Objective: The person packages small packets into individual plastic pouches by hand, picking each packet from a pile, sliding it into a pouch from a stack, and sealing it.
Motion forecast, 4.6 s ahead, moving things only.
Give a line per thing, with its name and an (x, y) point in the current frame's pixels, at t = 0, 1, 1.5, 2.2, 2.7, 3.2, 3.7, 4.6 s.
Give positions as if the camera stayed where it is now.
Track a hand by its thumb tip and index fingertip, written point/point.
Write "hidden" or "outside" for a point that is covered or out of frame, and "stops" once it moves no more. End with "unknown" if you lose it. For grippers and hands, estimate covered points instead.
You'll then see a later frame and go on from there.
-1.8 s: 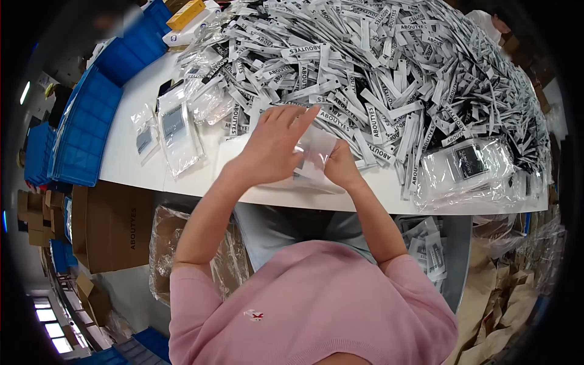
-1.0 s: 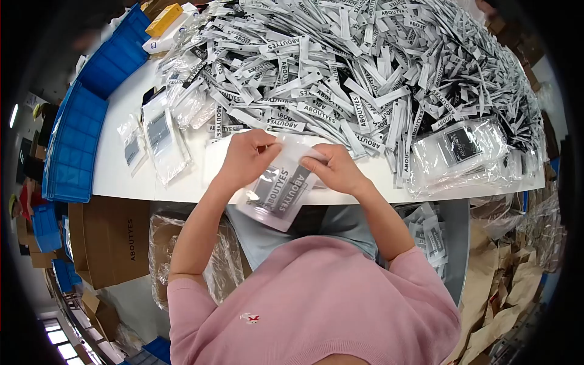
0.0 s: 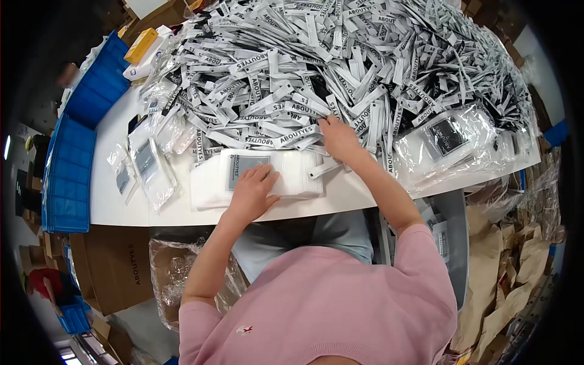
clear pouch with grey label: (263, 170) (263, 172) (257, 173) (276, 175) (273, 168) (278, 153) (230, 114) (243, 124)
black ABOUTYES packets: hidden hidden (345, 90) (323, 157) (290, 183) (280, 189) (274, 160) (263, 131)
left hand: (274, 199)/(274, 178) (275, 198)/(271, 176) (270, 193)/(268, 175) (286, 189)/(302, 176) (285, 183)/(287, 169) (266, 168)/(267, 159) (248, 150)/(249, 115) (272, 168)/(270, 137)
right hand: (330, 136)/(323, 125) (345, 100)/(352, 102) (343, 105)/(348, 105) (311, 160)/(312, 170) (284, 185)/(289, 180) (279, 194)/(275, 184) (265, 169)/(274, 145) (274, 154)/(267, 153)

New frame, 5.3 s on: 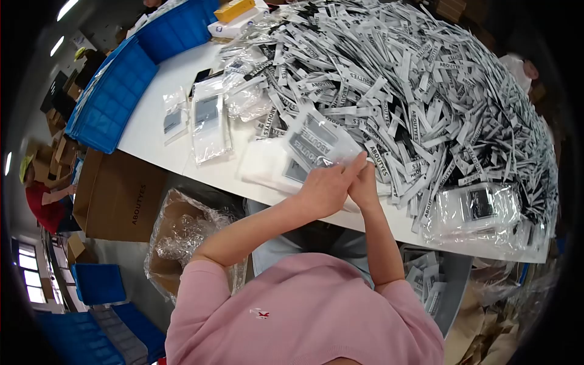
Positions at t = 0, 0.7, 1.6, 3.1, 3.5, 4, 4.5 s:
clear pouch with grey label: (321, 144) (301, 201) (414, 247) hidden hidden hidden hidden
black ABOUTYES packets: (313, 145) (300, 204) (413, 251) hidden hidden hidden hidden
clear pouch with grey label: (297, 172) (297, 172) (297, 172) (312, 167) (311, 165) (339, 162) (355, 142)
black ABOUTYES packets: hidden hidden hidden (387, 198) (380, 193) (380, 167) (354, 172)
left hand: (342, 185)/(359, 151) (329, 172)/(323, 172) (318, 186)/(308, 183) (322, 178)/(326, 165) (330, 169)/(337, 158) (361, 197)/(356, 178) (344, 173)/(352, 165)
right hand: (340, 167)/(337, 164) (335, 182)/(331, 182) (425, 233)/(427, 229) (377, 191)/(378, 194) (372, 188)/(375, 195) (362, 174)/(364, 177) (353, 176)/(355, 167)

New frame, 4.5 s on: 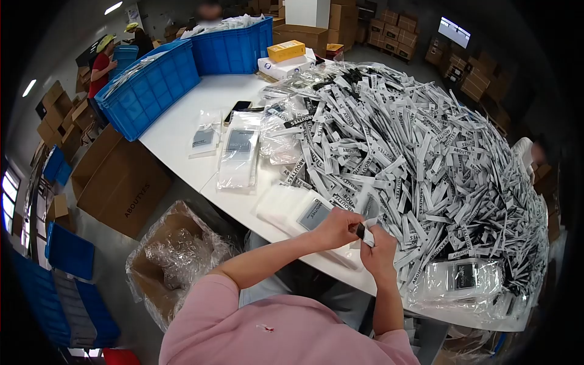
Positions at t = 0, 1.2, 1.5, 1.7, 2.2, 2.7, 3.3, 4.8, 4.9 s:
clear pouch with grey label: (367, 208) (363, 187) (359, 190) (375, 195) (352, 200) (340, 234) (317, 257) hidden hidden
black ABOUTYES packets: (364, 234) (361, 198) (350, 192) (365, 194) (345, 200) (331, 228) (313, 261) hidden hidden
left hand: (355, 233)/(363, 227) (358, 226)/(379, 201) (363, 244)/(385, 214) (360, 215)/(334, 173) (351, 209)/(353, 201) (342, 231)/(369, 205) (339, 239)/(330, 242) (325, 248)/(340, 231) (326, 249)/(339, 232)
right hand: (363, 237)/(367, 229) (367, 219)/(360, 217) (372, 215)/(370, 217) (372, 225)/(375, 223) (357, 232)/(357, 226) (343, 246)/(338, 242) (341, 245)/(342, 250) (403, 205)/(406, 205) (406, 203)/(410, 203)

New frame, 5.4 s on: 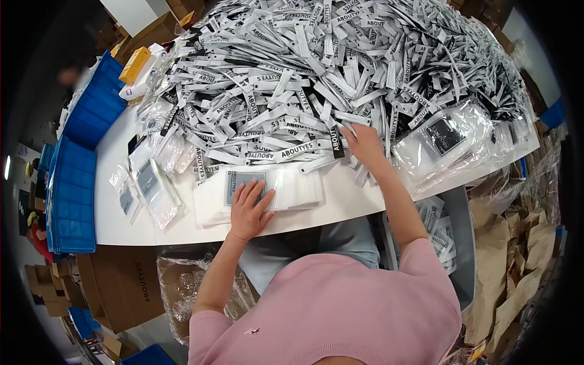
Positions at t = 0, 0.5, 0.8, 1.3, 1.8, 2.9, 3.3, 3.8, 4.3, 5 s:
clear pouch with grey label: (260, 188) (258, 181) (260, 181) (270, 168) (290, 141) (257, 136) (259, 148) (252, 203) (258, 217) hidden
black ABOUTYES packets: (349, 129) (351, 157) (325, 176) (286, 191) (283, 192) (252, 157) (240, 165) (235, 219) (256, 228) hidden
left hand: (274, 211)/(273, 192) (256, 191)/(256, 182) (263, 191)/(269, 179) (277, 195)/(281, 188) (268, 184)/(267, 168) (270, 189)/(267, 156) (272, 195)/(267, 157) (242, 191)/(244, 184) (255, 186)/(250, 194) (269, 207)/(266, 183)
right hand: (340, 135)/(347, 136) (337, 155)/(342, 153) (309, 176)/(317, 181) (276, 196)/(281, 190) (273, 203)/(276, 192) (272, 176)/(269, 176) (275, 181)/(269, 176) (269, 184)/(264, 188) (266, 196)/(270, 194) (392, 177)/(392, 164)

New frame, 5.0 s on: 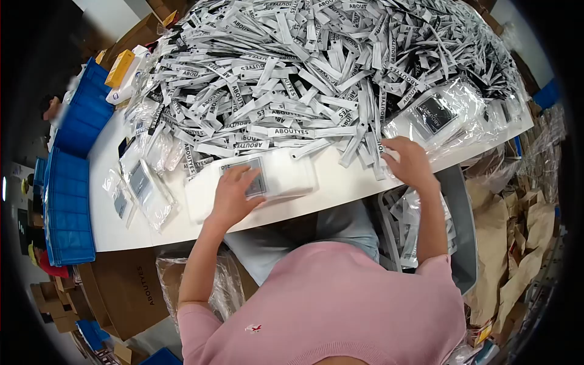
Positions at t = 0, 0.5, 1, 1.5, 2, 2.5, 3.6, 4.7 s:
clear pouch with grey label: (255, 178) (246, 184) (246, 184) (246, 183) (248, 182) (253, 177) (266, 153) (255, 111)
black ABOUTYES packets: hidden hidden hidden (311, 70) (340, 79) (313, 164) (288, 161) (253, 137)
right hand: (384, 157)/(383, 144) (324, 130)/(322, 120) (305, 74)/(310, 73) (310, 77)/(314, 75) (325, 73)/(325, 85) (300, 168)/(306, 165) (268, 177)/(275, 171) (254, 151)/(252, 145)

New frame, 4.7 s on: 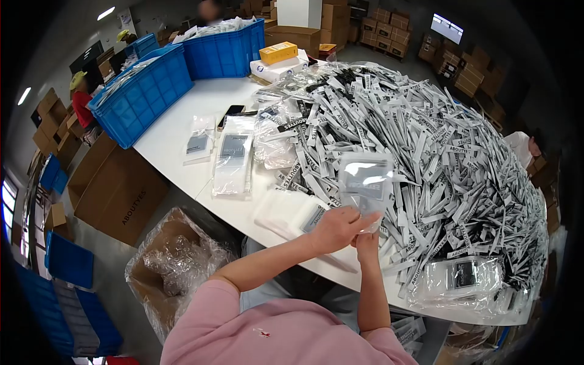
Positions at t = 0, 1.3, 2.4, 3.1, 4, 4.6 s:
clear pouch with grey label: (365, 189) (346, 197) (311, 249) (308, 265) (333, 271) hidden
black ABOUTYES packets: (363, 208) (338, 197) (300, 252) (305, 271) (333, 276) hidden
left hand: (353, 223)/(376, 205) (338, 200)/(340, 194) (321, 249)/(337, 233) (331, 248)/(328, 246) (334, 247)/(324, 242) (328, 256)/(341, 238)
right hand: (358, 218)/(356, 212) (350, 231)/(352, 225) (333, 256)/(328, 249) (338, 250)/(335, 248) (357, 260)/(358, 260) (376, 236)/(376, 227)

